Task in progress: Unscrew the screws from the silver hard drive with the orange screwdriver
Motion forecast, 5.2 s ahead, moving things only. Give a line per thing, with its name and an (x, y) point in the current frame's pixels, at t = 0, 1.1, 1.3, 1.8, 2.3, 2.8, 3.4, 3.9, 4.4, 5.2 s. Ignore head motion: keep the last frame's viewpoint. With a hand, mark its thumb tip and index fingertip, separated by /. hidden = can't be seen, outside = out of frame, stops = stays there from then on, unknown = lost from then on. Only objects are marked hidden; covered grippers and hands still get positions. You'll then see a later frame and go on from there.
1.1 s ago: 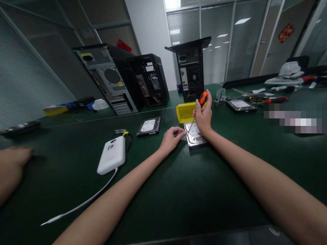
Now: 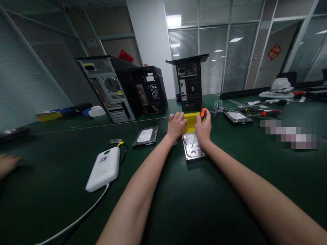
orange and black screwdriver: (201, 121) (200, 121) (200, 121) (198, 121) (199, 121) (201, 120) (198, 119) (201, 117) (201, 117) (195, 116)
left hand: (186, 123)/(187, 125) (183, 132)/(183, 129) (182, 133)/(182, 129) (182, 134)/(183, 131) (181, 133)/(182, 132) (176, 135)/(175, 134) (182, 139)/(181, 140) (186, 144)/(182, 138) stops
right hand: (199, 115)/(204, 110) (198, 116)/(202, 109) (198, 116)/(202, 109) (197, 116)/(201, 110) (197, 116)/(200, 110) (200, 114)/(204, 109) (197, 113)/(201, 109) (200, 113)/(207, 105) (200, 112)/(207, 104) (191, 116)/(199, 104)

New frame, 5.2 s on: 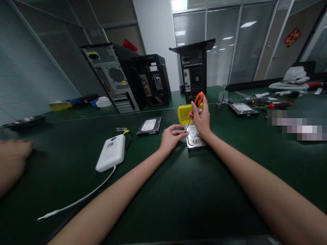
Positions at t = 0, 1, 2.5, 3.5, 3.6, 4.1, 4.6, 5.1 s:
orange and black screwdriver: (196, 105) (190, 105) (190, 105) (189, 105) (189, 105) (188, 106) (186, 105) (184, 106)
left hand: (189, 134)/(185, 128) (191, 133)/(188, 129) (186, 134)/(185, 126) (183, 129)/(184, 129) (184, 131)/(185, 132) (185, 129)/(186, 127) (189, 129)/(187, 129) (189, 129)/(186, 129)
right hand: (192, 105)/(201, 94) (187, 109)/(190, 95) (186, 109)/(192, 96) (185, 110)/(189, 98) (185, 110)/(187, 102) (182, 111)/(186, 114) (179, 113)/(185, 115) (181, 112)/(180, 117)

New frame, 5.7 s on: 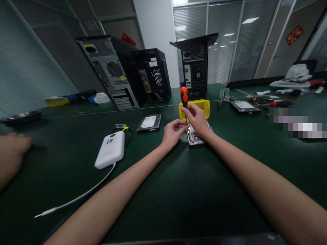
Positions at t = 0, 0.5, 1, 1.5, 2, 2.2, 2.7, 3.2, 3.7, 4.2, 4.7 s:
right hand: (182, 109)/(187, 115) (180, 111)/(191, 113) (182, 109)/(185, 115) (180, 111)/(184, 114) (181, 111)/(188, 113) (181, 111)/(186, 111) (183, 109)/(182, 114) (180, 111)/(184, 116) (184, 108)/(181, 112) stops

